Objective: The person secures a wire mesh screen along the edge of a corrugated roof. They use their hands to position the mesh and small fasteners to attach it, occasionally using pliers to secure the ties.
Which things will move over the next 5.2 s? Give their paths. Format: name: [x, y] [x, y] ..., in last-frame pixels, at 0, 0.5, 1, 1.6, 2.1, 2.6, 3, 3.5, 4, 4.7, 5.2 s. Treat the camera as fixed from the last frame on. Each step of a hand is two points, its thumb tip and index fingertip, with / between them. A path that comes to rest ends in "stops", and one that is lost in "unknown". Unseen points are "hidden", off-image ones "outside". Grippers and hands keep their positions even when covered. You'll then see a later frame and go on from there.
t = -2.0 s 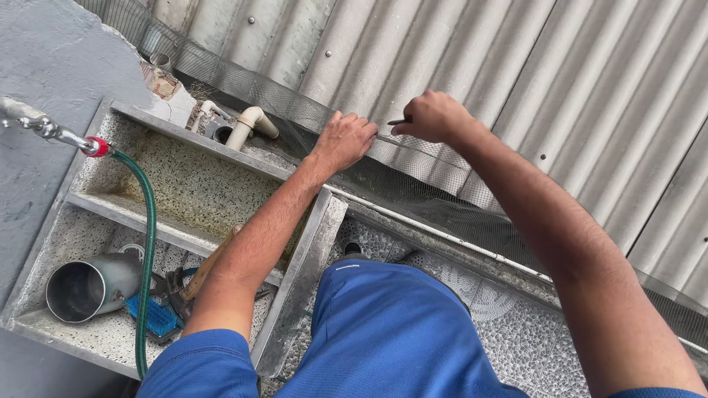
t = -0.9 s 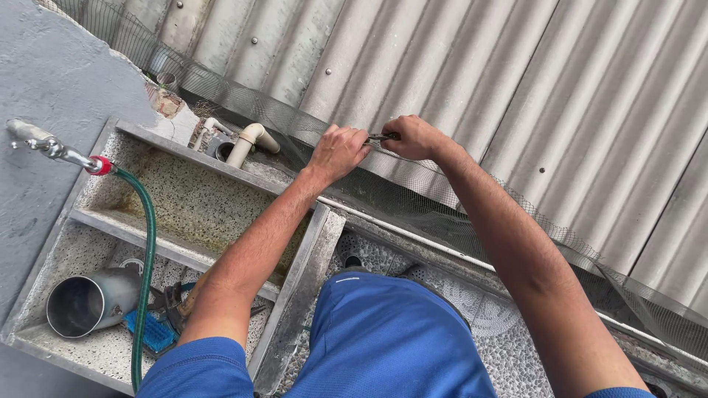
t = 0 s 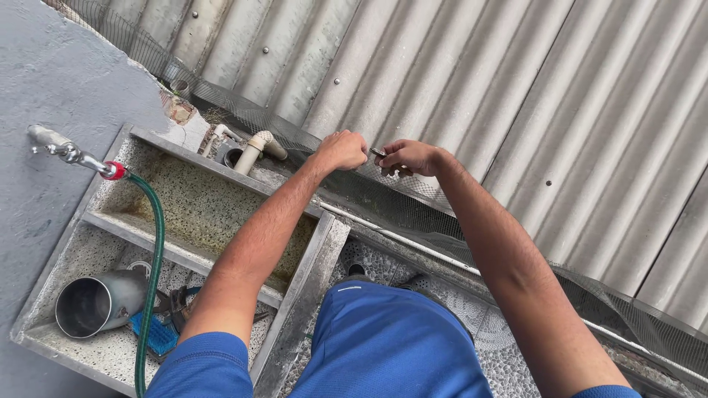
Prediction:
small dark pliers: [381, 155] [390, 148] [373, 155] [453, 129] [414, 138] [343, 152] [350, 143] [355, 139] stops
long wire mesh strip: [374, 184] [377, 172] [368, 178] [401, 178] [355, 168] [335, 169] [337, 169] [341, 167] [342, 164] [337, 154] [336, 158]
left hand: [365, 155]/[365, 162] [370, 143]/[366, 145] [362, 152]/[357, 145] [369, 144]/[368, 144] [321, 168]/[320, 152] [328, 151]/[327, 145] [330, 147]/[327, 142] [335, 130]/[327, 133] [340, 129]/[334, 122] [313, 113]/[305, 113] [315, 113]/[306, 116]
right hand: [379, 166]/[379, 166] [386, 167]/[395, 147] [379, 158]/[382, 153] [451, 140]/[451, 129] [403, 144]/[404, 135] [344, 164]/[346, 152] [346, 153]/[348, 150] [348, 149]/[347, 149] [352, 146]/[353, 145] stops

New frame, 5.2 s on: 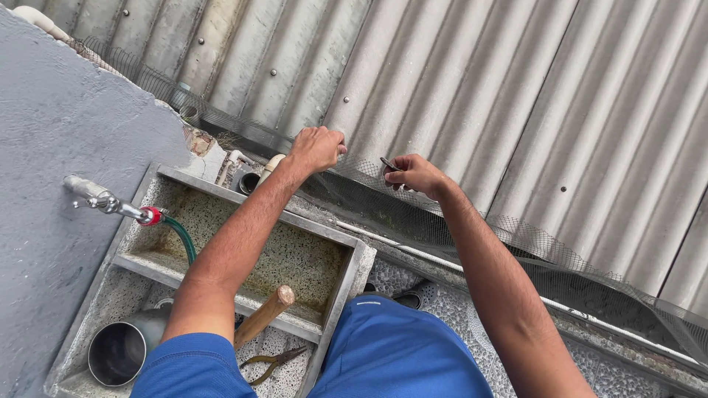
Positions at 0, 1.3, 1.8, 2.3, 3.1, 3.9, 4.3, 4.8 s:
small dark pliers: [392, 167] [398, 162] [395, 170] [401, 159] [402, 152] [403, 152] [279, 96] [245, 109]
long wire mesh strip: [370, 190] [355, 175] [350, 182] [343, 175] [331, 164] [321, 163] [302, 149] [291, 156]
left hand: [348, 147]/[338, 150] [295, 128]/[297, 116] [292, 140]/[291, 141] [258, 126]/[262, 121] [257, 112]/[250, 110] [239, 112]/[235, 113] [238, 109]/[234, 112] [234, 109]/[230, 117]
right hand: [385, 179]/[386, 177] [390, 174]/[391, 172] [389, 184]/[389, 182] [394, 172]/[394, 169] [394, 164]/[393, 162] [394, 166]/[397, 162] [276, 111]/[276, 100] [248, 117]/[252, 112]

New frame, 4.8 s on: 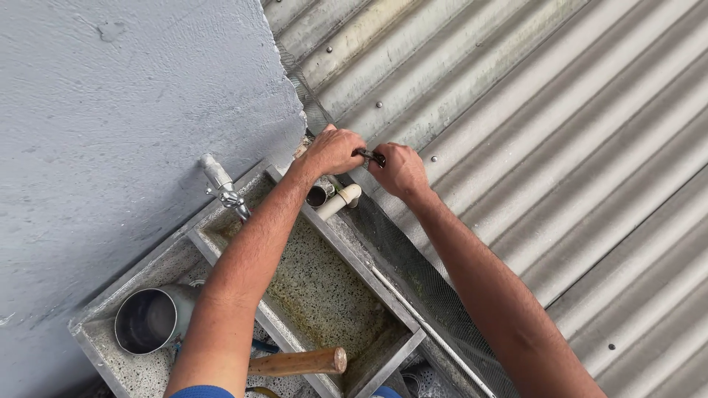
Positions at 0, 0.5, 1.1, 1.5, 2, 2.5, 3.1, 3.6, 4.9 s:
small dark pliers: [372, 156] [377, 149] [386, 149] [383, 155] [379, 155] [393, 151] [387, 150] [385, 150] [377, 152]
long wire mesh strip: [393, 219] [392, 218] [397, 214] [398, 212] [395, 215] [402, 208] [405, 201] stops
right hand: [372, 165]/[375, 160] [379, 157]/[385, 161] [378, 160]/[379, 161] [376, 165]/[380, 165] [374, 164]/[380, 168] [389, 153]/[393, 157] [383, 156]/[398, 150] [382, 155]/[400, 152] [376, 162]/[390, 143]

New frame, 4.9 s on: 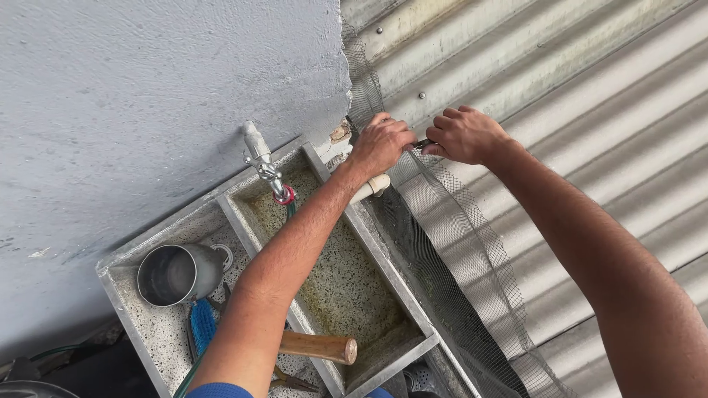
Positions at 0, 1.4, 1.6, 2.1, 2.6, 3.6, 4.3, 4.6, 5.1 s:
small dark pliers: [424, 144] [456, 172] [465, 188] [486, 213] [478, 215] [470, 209] [469, 216] [474, 218] [476, 225]
long wire mesh strip: [442, 199] [437, 206] [438, 211] [442, 226] [443, 223] [439, 219] [445, 223] [446, 226] [449, 233]
left hand: [415, 147]/[410, 145] [407, 142]/[403, 133] [411, 146]/[406, 139] [409, 141]/[402, 143] [379, 102]/[388, 101] [389, 123]/[389, 119] [405, 131]/[408, 133] [396, 141]/[396, 140] [399, 134]/[399, 134]
right hand: [422, 154]/[439, 137] [449, 169]/[450, 184] [463, 184]/[458, 200] [487, 210]/[472, 225] [480, 211]/[464, 225] [473, 206]/[454, 219] [471, 213]/[453, 227] [476, 215]/[457, 227] [478, 223]/[460, 236]

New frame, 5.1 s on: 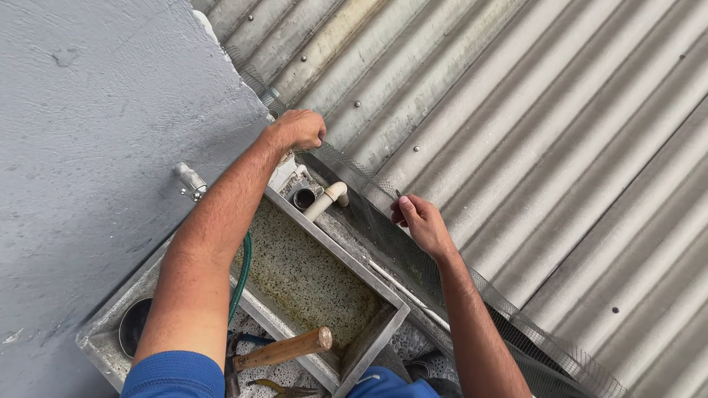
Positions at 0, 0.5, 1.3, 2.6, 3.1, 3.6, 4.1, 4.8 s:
small dark pliers: [400, 199] [476, 225] [490, 256] [496, 250] [509, 267] [499, 287] [566, 332] [589, 372]
long wire mesh strip: [387, 214] [423, 235] [430, 242] [429, 247] [451, 263] [461, 279] [490, 305] [523, 333]
left hand: [321, 142]/[322, 143] [410, 196]/[411, 181] [408, 190]/[406, 181] [411, 191]/[405, 193] [460, 261]/[467, 245] [470, 286]/[468, 277] [486, 275]/[477, 274] [511, 321]/[515, 305]
right hand: [400, 197]/[391, 213] [460, 231]/[463, 228] [475, 262]/[476, 255] [486, 250]/[481, 254] [496, 273]/[499, 266] [492, 304]/[501, 288] [548, 333]/[557, 325] [572, 368]/[583, 360]

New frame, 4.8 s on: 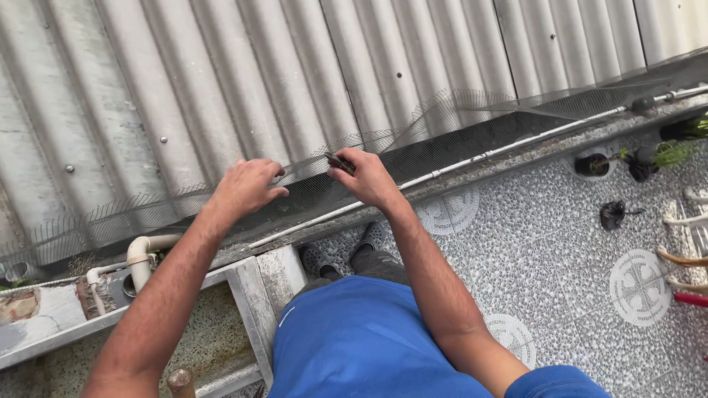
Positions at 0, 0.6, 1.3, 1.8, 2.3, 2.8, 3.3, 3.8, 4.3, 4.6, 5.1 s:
small dark pliers: [340, 163] [350, 162] [396, 156] [442, 135] [453, 129] [460, 134] [494, 148] [513, 145] [540, 158] [555, 193] [575, 202]
long wire mesh strip: [304, 186] [302, 184] [335, 166] [389, 147] [408, 151] [411, 157] [456, 142] [461, 140] [461, 148] [478, 146] [557, 127]
left hand: [286, 191]/[280, 177] [278, 175]/[276, 174] [273, 164]/[279, 158] [402, 140]/[392, 120] [401, 134]/[401, 135] [393, 143]/[398, 146] [474, 137]/[467, 117] [463, 124]/[455, 128] [456, 133]/[453, 139] [465, 132]/[460, 128] [571, 164]/[578, 137]
right hand: [330, 174]/[331, 160] [340, 170]/[339, 161] [383, 163]/[384, 155] [430, 136]/[429, 130] [445, 132]/[441, 130] [450, 136]/[446, 132] [485, 146]/[482, 141] [506, 143]/[502, 140] [537, 154]/[533, 151] [551, 190]/[548, 187] [570, 197]/[566, 193]

